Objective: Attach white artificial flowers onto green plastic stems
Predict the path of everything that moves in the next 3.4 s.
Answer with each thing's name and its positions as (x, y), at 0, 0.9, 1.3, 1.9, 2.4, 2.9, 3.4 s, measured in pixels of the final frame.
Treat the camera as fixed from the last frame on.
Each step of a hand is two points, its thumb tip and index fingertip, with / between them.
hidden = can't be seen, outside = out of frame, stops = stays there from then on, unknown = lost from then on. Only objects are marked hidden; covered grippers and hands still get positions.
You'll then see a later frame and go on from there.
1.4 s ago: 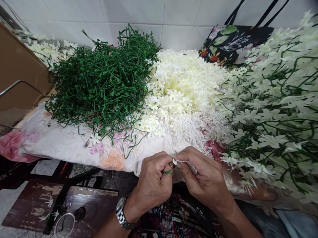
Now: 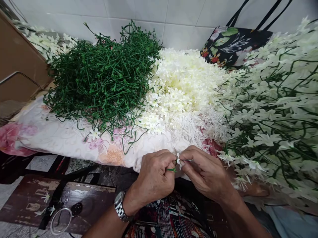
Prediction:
green plastic stem: (171, 169) (172, 165) (169, 168) (169, 165) (164, 162) (153, 159) (154, 137)
small white artificial flower: (179, 161) (179, 158) (185, 164) (181, 160) (181, 164) (167, 158) hidden
left hand: (169, 163)/(173, 173) (169, 162)/(171, 171) (174, 164)/(182, 174) (173, 159)/(176, 174) (162, 156)/(173, 153) (155, 150)/(162, 155) (144, 133)/(151, 133)
right hand: (185, 160)/(180, 166) (183, 158)/(181, 163) (189, 160)/(187, 166) (184, 158)/(182, 163) (187, 165)/(181, 167) (180, 147)/(174, 151) (180, 146)/(174, 149)

